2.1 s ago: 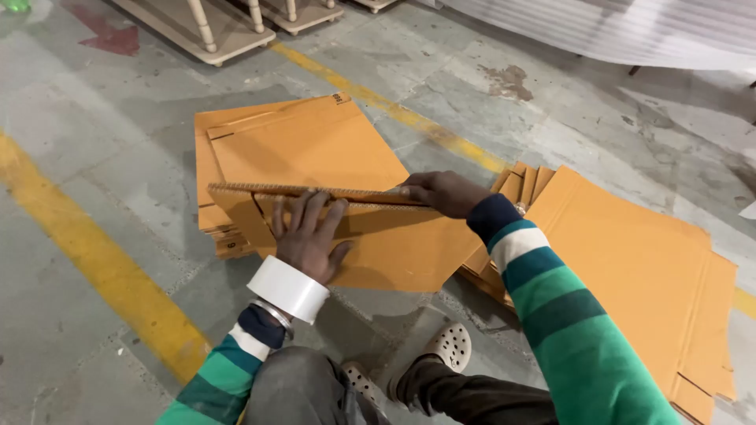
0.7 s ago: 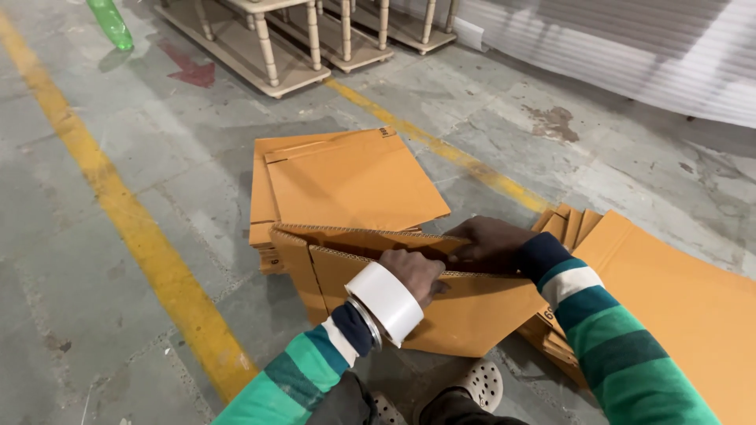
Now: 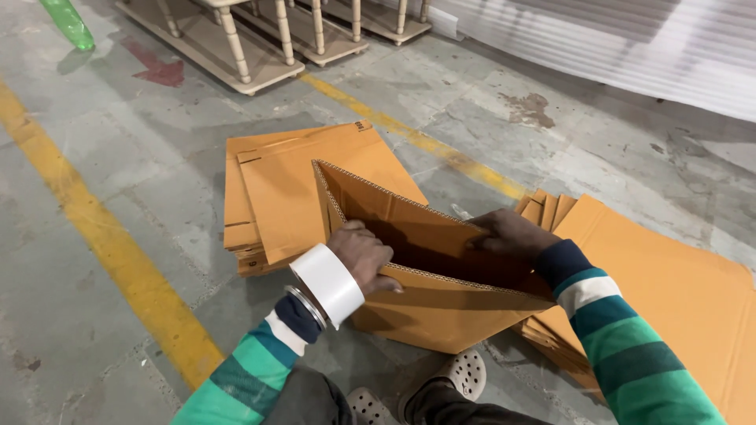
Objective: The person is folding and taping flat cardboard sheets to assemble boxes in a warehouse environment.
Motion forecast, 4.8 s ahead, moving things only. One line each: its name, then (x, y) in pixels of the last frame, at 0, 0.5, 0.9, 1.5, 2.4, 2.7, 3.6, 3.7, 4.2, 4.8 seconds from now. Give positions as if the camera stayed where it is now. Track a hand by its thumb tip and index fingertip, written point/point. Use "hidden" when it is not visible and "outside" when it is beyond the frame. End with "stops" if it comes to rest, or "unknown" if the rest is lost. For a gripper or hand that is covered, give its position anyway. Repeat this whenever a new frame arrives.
brown cardboard box: (425, 277) (429, 281) (401, 286) (391, 290) (389, 285) (386, 283) (387, 285) (386, 284) (377, 297) (375, 312)
white tape roll: (327, 284) (315, 293) (303, 292) (286, 304) (283, 312) (288, 309) (282, 263) (283, 261) (285, 271) (272, 310)
left hand: (400, 294)/(374, 267) (392, 311)/(352, 282) (381, 295)/(336, 274) (369, 300)/(320, 282) (371, 294)/(338, 264) (373, 291)/(341, 260) (360, 242)/(328, 225) (362, 237)/(346, 210) (360, 245)/(348, 248) (371, 260)/(349, 270)
right hand: (471, 245)/(461, 228) (488, 250)/(473, 245) (462, 259)/(454, 245) (464, 261)/(465, 258) (533, 234)/(511, 208) (532, 282)/(504, 261) (534, 278)/(504, 273) (534, 274)/(512, 263) (512, 271)/(505, 275) (482, 254)/(499, 257)

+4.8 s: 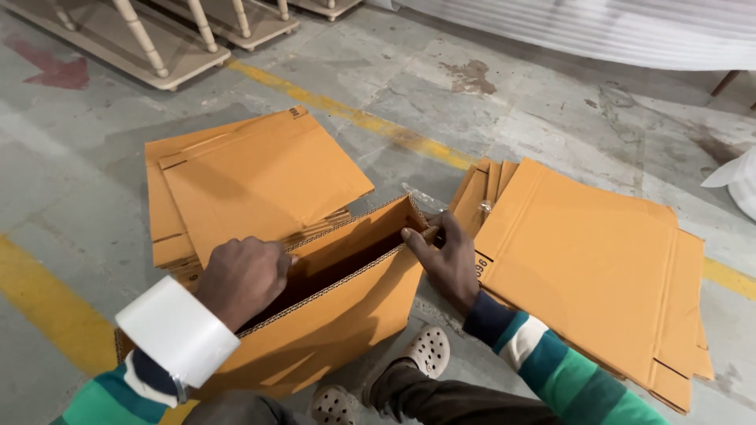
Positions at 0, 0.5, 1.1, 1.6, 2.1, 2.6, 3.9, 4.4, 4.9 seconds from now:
brown cardboard box: (301, 313) (300, 315) (304, 313) (316, 306) (295, 320) (281, 324) (292, 318) (285, 325) (284, 320)
white tape roll: (177, 333) (208, 306) (205, 307) (75, 364) outside outside outside outside outside
left hand: (291, 257)/(269, 272) (289, 259)/(277, 267) (293, 261)/(281, 264) (194, 249)/(196, 237) (116, 327)/(120, 288) (147, 334)/(149, 327) (163, 344)/(167, 315) (174, 340)/(131, 305) (229, 364)/(214, 328)
right hand: (408, 233)/(427, 233) (426, 213)/(416, 226) (406, 238)/(400, 224) (431, 233)/(425, 219) (423, 217)/(414, 202) (299, 326)/(306, 302) (298, 294)/(326, 285) (293, 320)/(291, 288) (314, 319)/(313, 288)

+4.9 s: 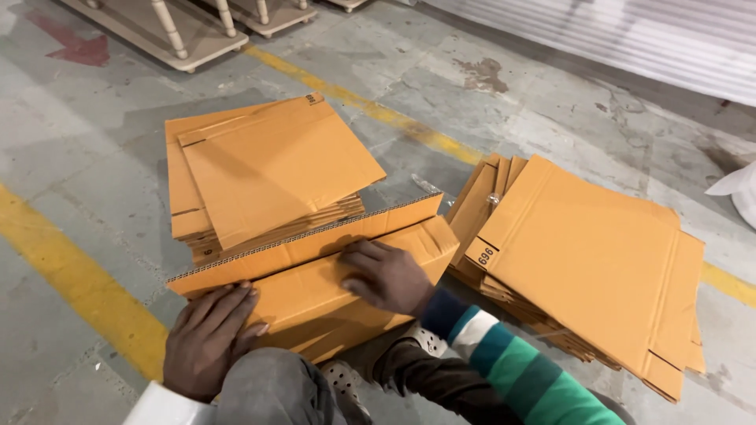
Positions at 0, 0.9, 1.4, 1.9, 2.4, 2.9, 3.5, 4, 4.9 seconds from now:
brown cardboard box: (317, 289) (342, 288) (339, 296) (332, 310) (334, 307) (332, 289) (324, 289) (319, 281) (318, 283)
white tape roll: (169, 411) (284, 282) (287, 296) (291, 307) (294, 310) (288, 302) (284, 305) (196, 332) (197, 355)
left hand: (264, 327)/(251, 292) (360, 225)/(343, 230) (364, 229)/(355, 226) (386, 295)/(356, 229) (370, 302)/(356, 239) (348, 271)/(358, 242) (337, 289)/(358, 243) (282, 303)/(268, 246) (284, 310)/(278, 253)
right hand: (346, 289)/(344, 261) (451, 218)/(435, 224) (433, 222)/(424, 216) (432, 223)/(428, 219) (430, 222)/(424, 218) (484, 184)/(461, 173) (386, 284)/(378, 219) (384, 278)/(372, 215) (414, 194)/(413, 140)

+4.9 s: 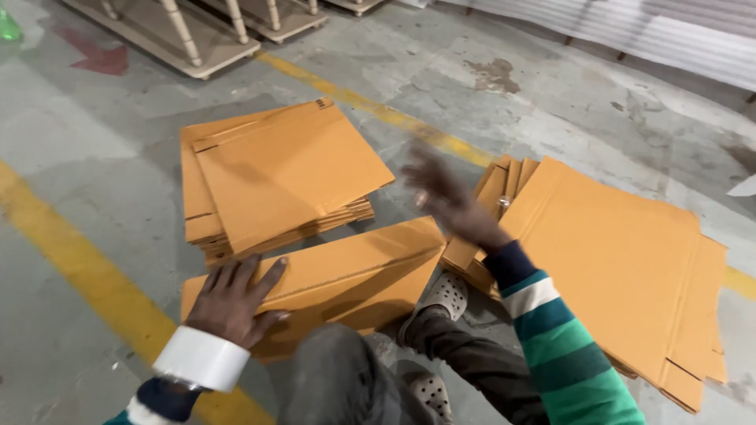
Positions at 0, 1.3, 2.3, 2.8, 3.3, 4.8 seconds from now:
brown cardboard box: (321, 289) (326, 272) (320, 284) (303, 294) (307, 291) (301, 279)
white tape roll: (202, 359) (330, 316) (261, 305) (203, 355) (206, 341) (399, 161)
left hand: (288, 316)/(283, 260) (423, 286)/(407, 227) (333, 301)/(339, 226) (303, 315)/(299, 250) (319, 304)/(305, 255) (393, 164)/(404, 166)
right hand: (416, 203)/(415, 148) (456, 180)/(443, 159) (406, 276)/(400, 220) (401, 278)/(380, 220) (365, 202)/(357, 194) (384, 191)/(418, 172)

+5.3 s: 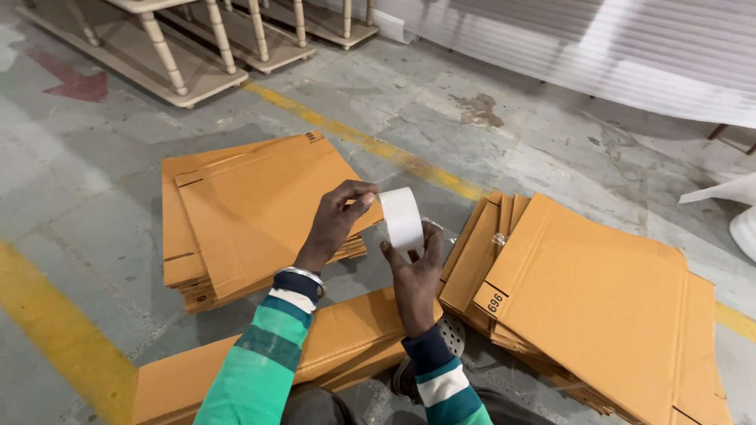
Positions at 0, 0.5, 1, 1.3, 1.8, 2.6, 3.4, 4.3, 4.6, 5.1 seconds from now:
white tape roll: (400, 220) (401, 222) (396, 224) (386, 228) (378, 239) (377, 241) (374, 243) (387, 225) (383, 225) (381, 225)
left hand: (370, 196)/(374, 195) (379, 210)/(385, 201) (376, 205)/(375, 205) (367, 196)/(366, 202) (366, 206)/(368, 200) (360, 213)/(362, 209) (363, 209)/(359, 206) (363, 216)/(364, 205) (360, 210)/(356, 207) (363, 206)/(364, 201)
right hand: (383, 245)/(411, 225) (387, 244)/(412, 224) (385, 245)/(408, 223) (389, 240)/(408, 214) (391, 238)/(407, 216) (383, 239)/(403, 218) (378, 240)/(393, 218) (372, 246)/(400, 218) (366, 246)/(395, 219) (363, 248)/(397, 220)

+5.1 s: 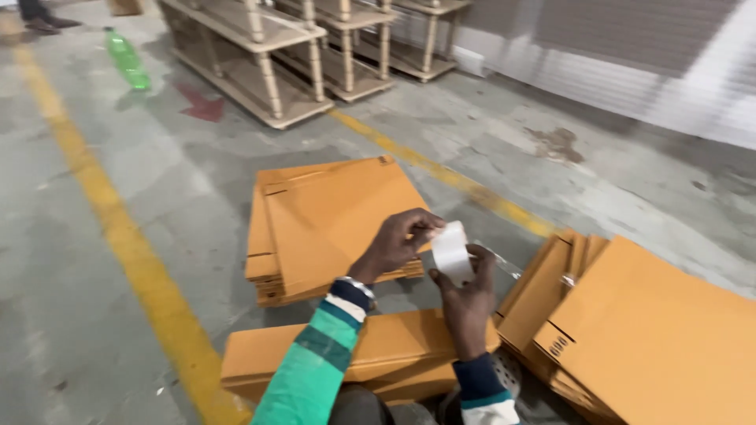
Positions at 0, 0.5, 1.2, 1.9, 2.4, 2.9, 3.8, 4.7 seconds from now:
white tape roll: (452, 253) (454, 256) (448, 257) (442, 262) (444, 259) (445, 264) (465, 385) (462, 379)
left hand: (436, 233)/(438, 228) (444, 243)/(441, 233) (445, 242)/(446, 228) (447, 250)/(443, 244) (441, 228)/(443, 215) (443, 251)/(442, 244) (434, 274)/(427, 278) (431, 289)/(418, 294)
right hand: (433, 272)/(469, 250) (435, 274)/(469, 251) (422, 278)/(444, 259) (418, 281)/(443, 262) (421, 279)/(453, 256) (421, 282)/(443, 261) (465, 398)/(472, 364) (465, 376)/(461, 361)

